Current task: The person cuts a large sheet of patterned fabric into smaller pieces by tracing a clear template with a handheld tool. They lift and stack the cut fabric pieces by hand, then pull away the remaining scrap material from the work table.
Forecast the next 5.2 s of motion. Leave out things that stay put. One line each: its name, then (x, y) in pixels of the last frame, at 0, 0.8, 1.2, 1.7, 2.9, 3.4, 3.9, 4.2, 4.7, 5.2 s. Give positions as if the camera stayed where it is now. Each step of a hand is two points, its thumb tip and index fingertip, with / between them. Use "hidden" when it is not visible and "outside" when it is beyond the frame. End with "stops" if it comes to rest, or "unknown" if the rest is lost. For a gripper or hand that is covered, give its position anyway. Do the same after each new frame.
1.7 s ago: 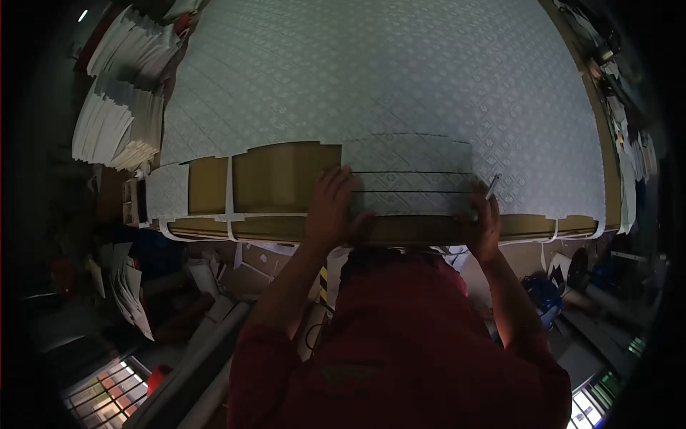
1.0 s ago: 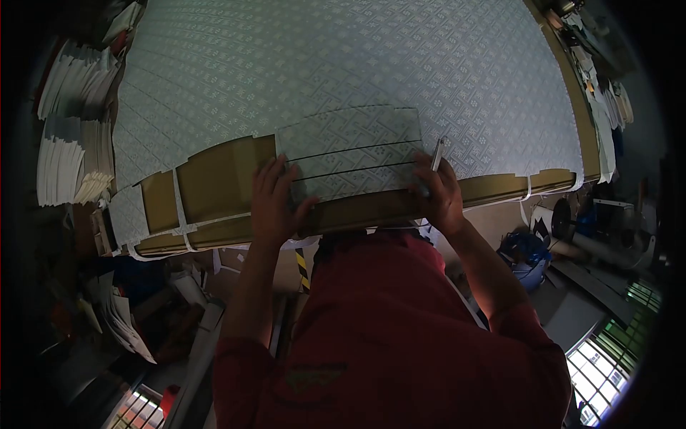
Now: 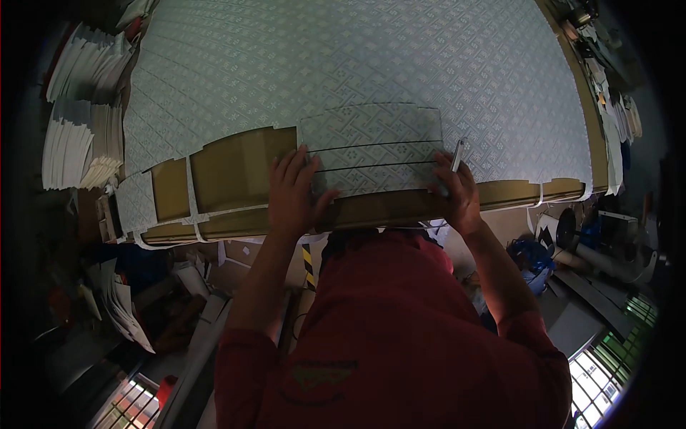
clear template with two black lines: (371, 149) (372, 146) (372, 146) (374, 146) (371, 148) (371, 147) (370, 148) (369, 148) (373, 146) (385, 151)
left hand: (334, 192)/(315, 158) (335, 194)/(317, 160) (334, 193)/(317, 160) (334, 193)/(318, 160) (336, 193)/(317, 160) (336, 193)/(316, 160) (333, 190)/(317, 161) (323, 173)/(323, 153) (367, 163)/(411, 162) (372, 155)/(414, 171)
right hand: (432, 185)/(439, 171) (433, 183)/(441, 169) (433, 183)/(441, 169) (433, 185)/(439, 168) (434, 183)/(440, 170) (434, 183)/(440, 168) (434, 182)/(439, 169) (433, 181)/(439, 168) (432, 183)/(439, 167) (445, 187)/(455, 175)

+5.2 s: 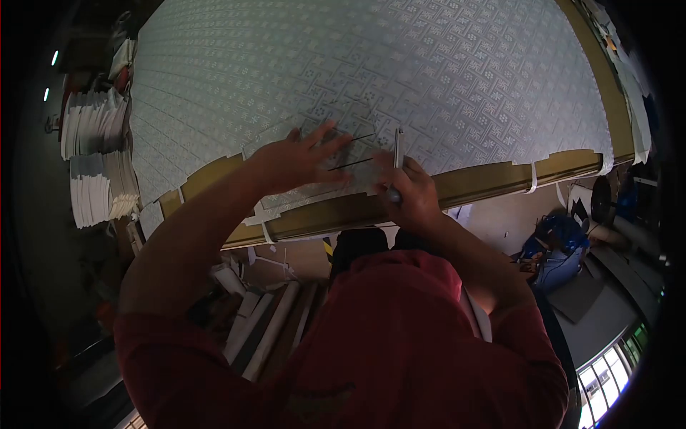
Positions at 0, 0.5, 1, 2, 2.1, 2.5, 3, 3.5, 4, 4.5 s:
gray-handled cutting knife: (398, 161) (424, 195) (402, 177) (330, 200) (335, 200) (262, 223) (395, 209) (395, 196) (380, 130) (379, 118)
left hand: (301, 168)/(349, 176) (296, 170)/(347, 177) (297, 173)/(349, 175) (310, 170)/(345, 172) (311, 171)/(344, 173) (286, 179)/(344, 177) (283, 182)/(347, 176) (274, 184)/(346, 175) unknown
right hand: (377, 190)/(380, 177) (406, 197)/(403, 182) (397, 188)/(395, 176) (328, 207)/(325, 202) (329, 207)/(326, 201) (268, 230)/(260, 224) (384, 208)/(390, 202) (388, 192)/(398, 189) (373, 132)/(381, 128) (371, 118)/(379, 114)

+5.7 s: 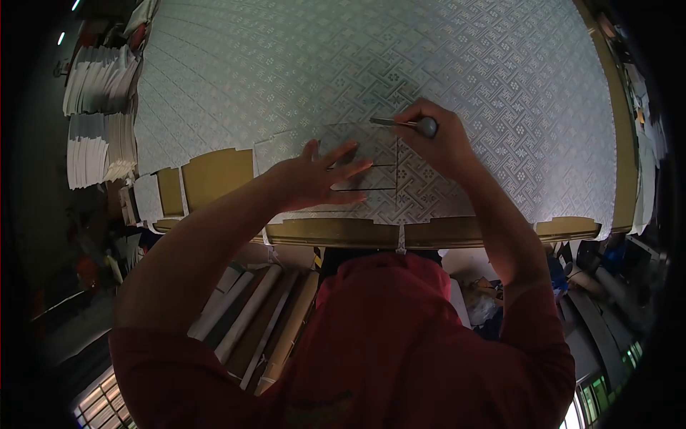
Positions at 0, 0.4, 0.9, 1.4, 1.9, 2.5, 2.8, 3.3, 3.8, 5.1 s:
gray-handled cutting knife: (407, 124) (389, 147) (376, 146) (374, 152) (383, 139) (347, 112) (279, 122) (279, 121) (259, 111) (260, 133)
left hand: (318, 185)/(362, 195) (331, 193)/(363, 195) (333, 201)/(368, 192) (348, 207)/(372, 184) (331, 193)/(363, 196) (342, 198)/(368, 195) (356, 205)/(369, 166) (358, 204)/(372, 168) stops
right hand: (397, 132)/(399, 124) (382, 144)/(390, 141) (368, 144)/(378, 140) (366, 148)/(374, 146) (375, 139)/(383, 134) (345, 121)/(340, 112) (282, 133)/(279, 123) (278, 130)/(276, 123) (267, 119)/(261, 119) (256, 140)/(257, 132)

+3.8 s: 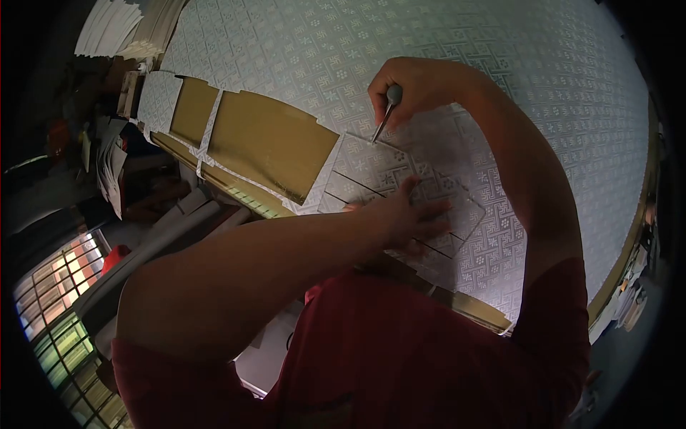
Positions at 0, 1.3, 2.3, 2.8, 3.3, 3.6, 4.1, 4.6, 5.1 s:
clear template with two black lines: (399, 201) (395, 199) (398, 200) (403, 208) (400, 206) (397, 206) (393, 208) (430, 226) (492, 258)
gray-handled cutting knife: (387, 112) (374, 136) (338, 110) (298, 207) (478, 198) (480, 260) (462, 297) (501, 291) (523, 285)
left hand: (422, 256)/(445, 229) (421, 256)/(446, 228) (419, 256)/(446, 233) (424, 258)/(448, 230) (412, 261)/(442, 228) (400, 227)/(424, 245) (353, 205)/(416, 188) (394, 234)/(400, 205) (381, 207)/(361, 177)
right hand: (392, 128)/(383, 121) (365, 141)/(370, 132) (350, 128)/(343, 123) (309, 220)/(304, 216) (469, 197)/(471, 181) (474, 255)/(480, 249) (451, 290)/(459, 280) (489, 287)/(499, 282) (503, 293)/(512, 287)

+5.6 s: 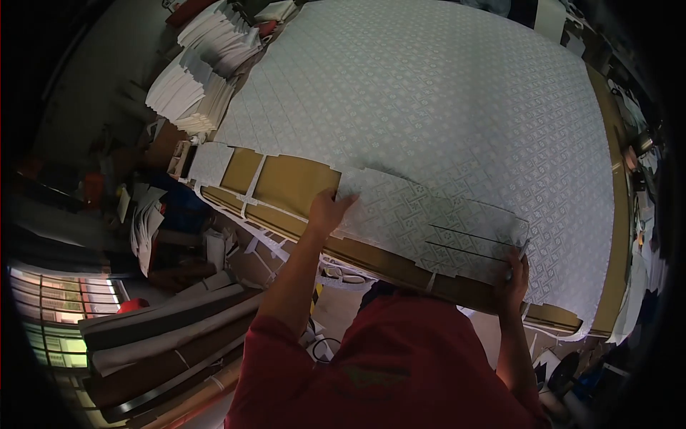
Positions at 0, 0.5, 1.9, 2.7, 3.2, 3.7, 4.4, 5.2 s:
clear template with two black lines: (474, 237) (478, 237) (496, 247) stops
gray-handled cutting knife: (519, 256) (516, 256) (542, 268) (546, 282) (545, 282) (545, 280) stops
cut piece of patterned fabric: (384, 210) (254, 167) hidden hidden hidden hidden hidden hidden
left hand: (353, 197)/(339, 192) (221, 160)/(207, 154) (453, 269)/(453, 237) (458, 270)/(464, 238) stops
right hand: (503, 269)/(507, 257) (502, 264)/(508, 251) (525, 286)/(531, 274) (524, 292)/(535, 284) (521, 292)/(535, 284) stops

